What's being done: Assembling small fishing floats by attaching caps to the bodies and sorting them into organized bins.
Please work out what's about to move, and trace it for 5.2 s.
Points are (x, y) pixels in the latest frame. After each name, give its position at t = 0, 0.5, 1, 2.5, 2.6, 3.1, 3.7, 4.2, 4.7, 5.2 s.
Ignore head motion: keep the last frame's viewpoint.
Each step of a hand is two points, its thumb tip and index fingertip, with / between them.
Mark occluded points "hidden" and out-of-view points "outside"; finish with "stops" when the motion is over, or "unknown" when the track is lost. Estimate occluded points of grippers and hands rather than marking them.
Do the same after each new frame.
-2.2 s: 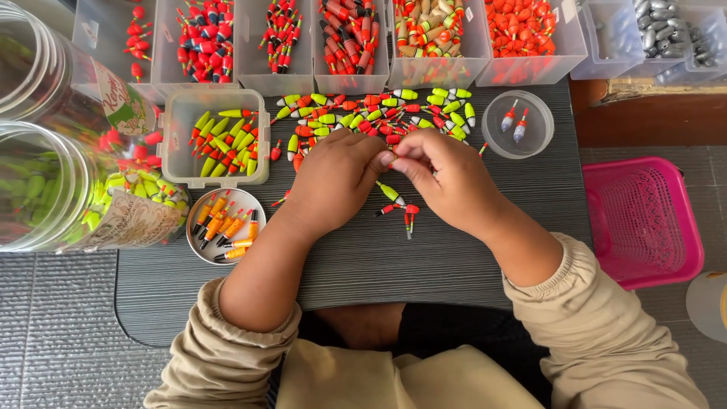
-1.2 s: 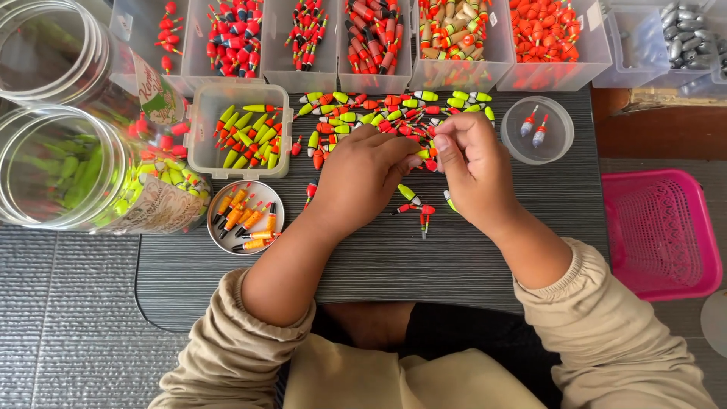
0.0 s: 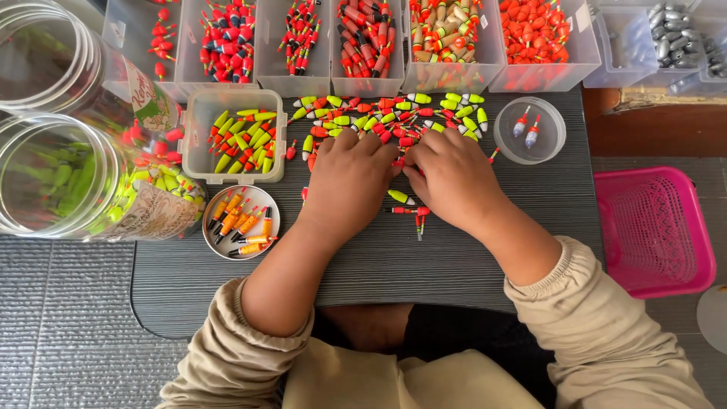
small red fishing float: (400, 161) (406, 150) (410, 148) hidden hidden hidden hidden hidden hidden hidden
small red fishing float: hidden hidden hidden (412, 152) (415, 150) (418, 135) hidden hidden hidden hidden
left hand: (393, 166)/(390, 156) (409, 158)/(401, 150) (409, 157)/(408, 146) (399, 155)/(401, 135) (408, 155)/(408, 141) (411, 142)/(410, 142) (339, 86)/(339, 96) (393, 137)/(393, 117) (422, 139)/(421, 134) (425, 138)/(419, 132)
right hand: (410, 170)/(413, 164) (421, 148)/(413, 150) (425, 152)/(415, 158) (429, 157)/(426, 143) (428, 155)/(423, 141) (426, 133)/(428, 135) (430, 131)/(430, 134) (418, 161)/(418, 152) (434, 135)/(433, 133) (445, 129)/(443, 111)

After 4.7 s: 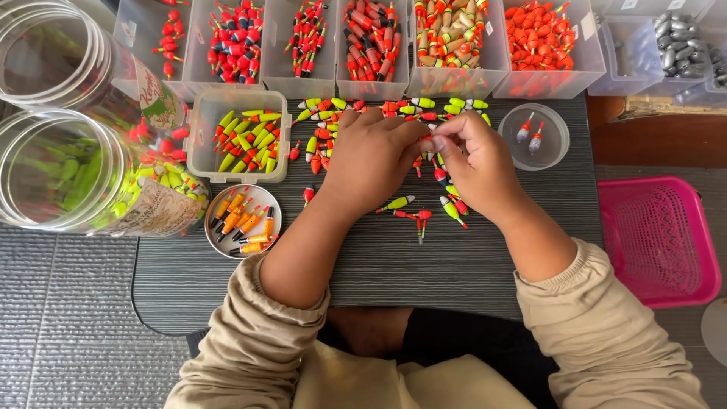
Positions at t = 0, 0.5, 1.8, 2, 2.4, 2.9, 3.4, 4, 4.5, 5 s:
small red fishing float: hidden hidden hidden hidden (431, 144) (415, 130) (426, 133) hidden hidden hidden
left hand: (424, 142)/(423, 137) (428, 142)/(421, 136) (364, 102)/(365, 104) (273, 72)/(274, 61) (309, 79)/(307, 48) (423, 136)/(416, 128) (424, 137)/(425, 128) (328, 91)/(336, 101) (275, 15)/(270, 2) (376, 163)/(380, 151)
right hand: (437, 139)/(435, 137) (447, 133)/(446, 115) (424, 133)/(427, 113) (416, 141)/(415, 127) (414, 136)/(418, 134) (432, 131)/(424, 135) (441, 127)/(435, 144) (412, 151)/(412, 139) (391, 179)/(397, 164) (393, 179)/(397, 167)

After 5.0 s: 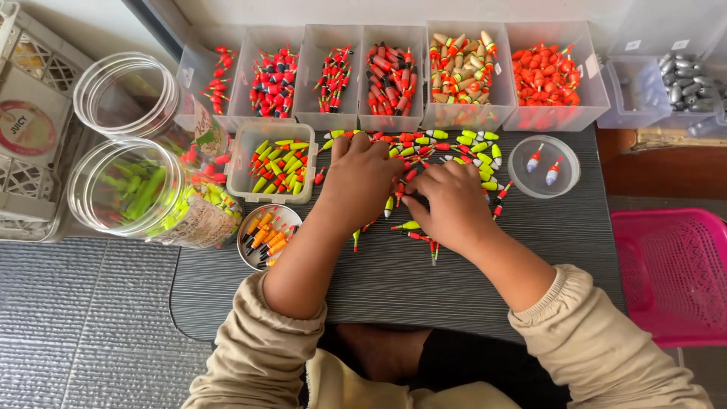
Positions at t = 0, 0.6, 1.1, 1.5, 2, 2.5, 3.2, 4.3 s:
round orange fishing float: hidden (414, 197) (415, 179) (421, 171) (422, 167) (426, 172) (501, 114) hidden
left hand: (392, 189)/(395, 178) (398, 196)/(399, 180) (415, 187)/(407, 179) (421, 173)/(417, 169) (425, 173)/(421, 159) (423, 170)/(414, 171) (403, 158)/(409, 151) (411, 161)/(407, 163)
right hand: (407, 204)/(411, 192) (413, 209)/(412, 186) (425, 185)/(419, 173) (434, 174)/(427, 167) (440, 170)/(432, 176) (438, 172)/(432, 178) (508, 130)/(497, 136) (423, 165)/(423, 157)

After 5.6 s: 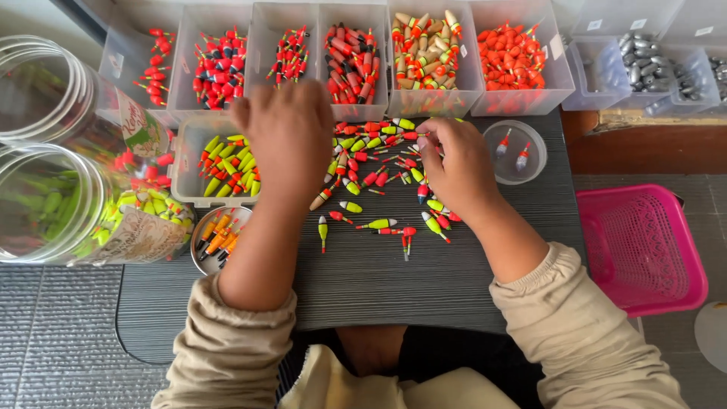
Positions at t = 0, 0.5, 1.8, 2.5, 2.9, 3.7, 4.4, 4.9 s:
left hand: (321, 102)/(317, 114) (366, 164)/(372, 153) (389, 154)/(383, 155) (391, 157)/(392, 149) (395, 163)/(394, 148) (12, 79)/outside (372, 154)/(369, 149) (385, 155)/(381, 152)
right hand: (422, 140)/(420, 135) (393, 191)/(385, 169) (405, 156)/(402, 154) (410, 157)/(408, 160) (414, 153)/(411, 163) (397, 165)/(391, 154) (388, 149)/(388, 149) (396, 148)/(396, 163)

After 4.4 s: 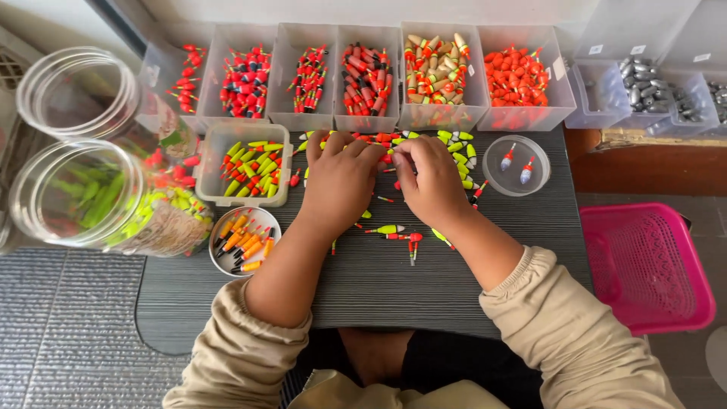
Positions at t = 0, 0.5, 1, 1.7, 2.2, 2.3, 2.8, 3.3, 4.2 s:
red oval fishing float: hidden (398, 163) (399, 162) (399, 152) (104, 79) hidden hidden hidden hidden
red oval fishing float: hidden hidden hidden hidden hidden hidden hidden (374, 150) (406, 163)
left hand: (382, 161)/(379, 156) (395, 161)/(391, 159) (394, 159)/(391, 158) (389, 161)/(382, 154) (87, 87)/(71, 88) (93, 90)/(43, 89) (397, 178)/(397, 165) (379, 150)/(370, 160) (403, 172)/(404, 154)
right hand: (398, 157)/(397, 157) (405, 155)/(404, 169) (412, 154)/(407, 172) (416, 150)/(407, 168) (401, 194)/(390, 184) (399, 193)/(393, 186) (414, 184)/(410, 169) (409, 180)/(409, 169) (417, 151)/(417, 147)

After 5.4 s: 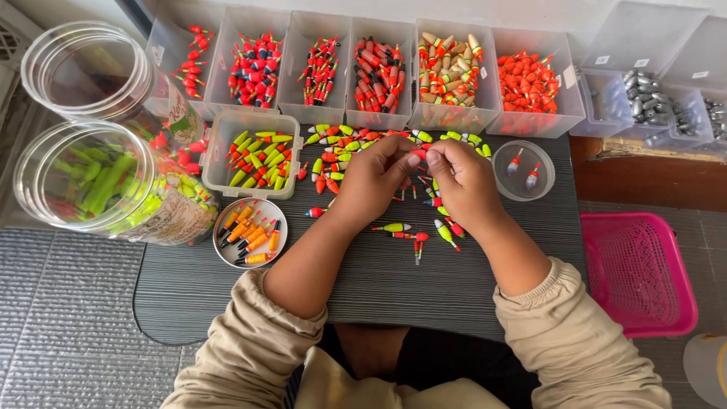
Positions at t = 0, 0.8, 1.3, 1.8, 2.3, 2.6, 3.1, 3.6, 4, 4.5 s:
red oval fishing float: (419, 153) (421, 147) (279, 100) (119, 108) hidden hidden hidden hidden hidden hidden
yellow and white fishing float: (369, 211) (369, 211) (369, 211) (369, 211) (369, 211) (385, 193) (415, 158) (407, 158) (410, 167) (415, 160)
left hand: (413, 159)/(418, 154) (410, 146)/(414, 133) (274, 128)/(275, 104) (73, 85)/(42, 50) (337, 229)/(356, 216) (356, 209)/(371, 202) (402, 163)/(411, 152) (396, 163)/(404, 149) (398, 168)/(408, 159) (405, 165)/(413, 158)
right hand: (431, 151)/(428, 160) (435, 147)/(428, 157) (399, 183)/(403, 177) (408, 193)/(402, 188) (410, 180)/(403, 165) (406, 182)/(403, 177) (423, 158)/(428, 152) (423, 155)/(422, 151) (422, 162)/(423, 164) (430, 151)/(425, 148)

